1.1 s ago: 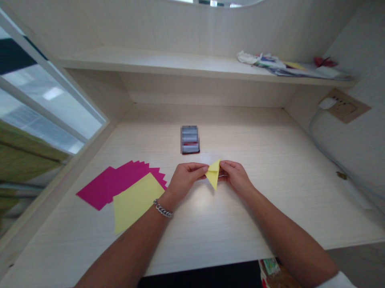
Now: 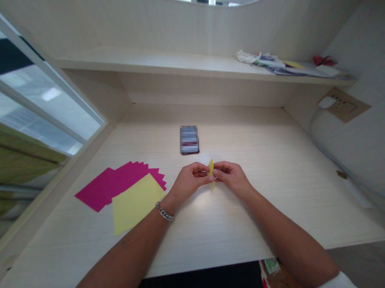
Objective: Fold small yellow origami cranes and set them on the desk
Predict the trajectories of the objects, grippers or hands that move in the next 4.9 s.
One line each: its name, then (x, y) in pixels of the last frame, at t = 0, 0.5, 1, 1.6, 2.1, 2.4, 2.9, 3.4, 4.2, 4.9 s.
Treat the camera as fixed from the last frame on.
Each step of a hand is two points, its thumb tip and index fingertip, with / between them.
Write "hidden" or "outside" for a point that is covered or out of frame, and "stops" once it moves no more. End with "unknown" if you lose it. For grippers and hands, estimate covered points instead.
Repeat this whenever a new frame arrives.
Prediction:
left hand: (214, 180)/(210, 172) (213, 178)/(211, 173) (213, 175)/(211, 170) (218, 180)/(217, 165) (210, 171)/(210, 168) (211, 173)/(210, 169) (207, 169)/(203, 163) (209, 172)/(206, 162) (210, 172)/(206, 165) (209, 169)/(205, 172)
right hand: (213, 173)/(210, 167) (213, 173)/(211, 167) (213, 173)/(211, 166) (216, 173)/(214, 167) (219, 175)/(212, 168) (216, 175)/(213, 168) (218, 167)/(216, 164) (216, 169)/(219, 159) (218, 168)/(216, 166) (214, 170)/(215, 170)

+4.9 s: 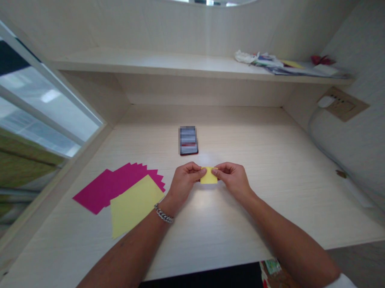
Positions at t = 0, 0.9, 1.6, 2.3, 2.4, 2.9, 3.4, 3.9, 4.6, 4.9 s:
folded yellow origami paper: (209, 176) (210, 167) (211, 169) (215, 182) (214, 180) (211, 174) (211, 172) (210, 172) (210, 177) (209, 180)
left hand: (207, 170)/(203, 173) (210, 171)/(209, 171) (212, 174)/(209, 170) (212, 176)/(211, 179) (211, 174)/(212, 177) (208, 171)/(208, 171) stops

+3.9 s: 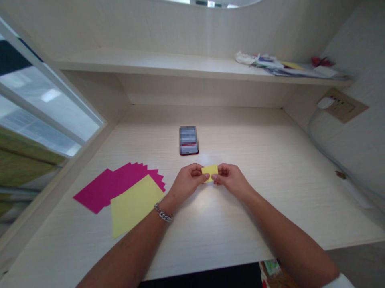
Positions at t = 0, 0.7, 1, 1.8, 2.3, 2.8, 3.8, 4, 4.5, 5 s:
folded yellow origami paper: (210, 172) (210, 177) (210, 180) (211, 182) (211, 184) (210, 182) (209, 184) stops

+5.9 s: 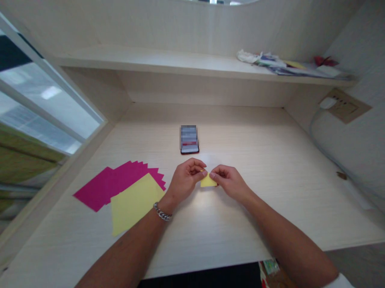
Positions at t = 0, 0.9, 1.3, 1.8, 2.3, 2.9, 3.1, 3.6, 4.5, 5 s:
folded yellow origami paper: (208, 181) (208, 180) (207, 179) (205, 168) (209, 173) (208, 177) stops
left hand: (208, 173)/(205, 167) (206, 174)/(207, 176) (207, 170)/(206, 173) (209, 172)/(206, 166) (211, 178)/(211, 173) (212, 177)/(212, 174) (210, 176)/(211, 172) (211, 177)/(213, 176) stops
right hand: (211, 175)/(212, 178) (215, 178)/(213, 181) (213, 177)/(213, 180) (210, 175)/(211, 177) (215, 173)/(217, 173) (214, 175)/(213, 173) (215, 175)/(214, 171) stops

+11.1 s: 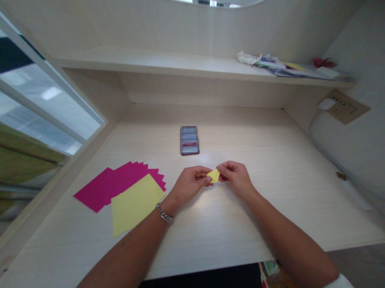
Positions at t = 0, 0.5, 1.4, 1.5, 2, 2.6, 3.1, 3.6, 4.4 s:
left hand: (214, 180)/(216, 175) (213, 174)/(217, 171) (209, 169)/(209, 174) (208, 168)/(210, 172) (213, 171)/(214, 172) (209, 168)/(211, 171) (209, 168)/(210, 172) (210, 175)/(212, 171) (212, 176)/(210, 168)
right hand: (217, 168)/(217, 171) (215, 169)/(212, 164) (217, 167)/(215, 169) (217, 168)/(215, 171) (217, 169)/(215, 170) (218, 169)/(216, 167) (215, 171)/(214, 169) (214, 171)/(214, 171) (215, 179)/(218, 173)

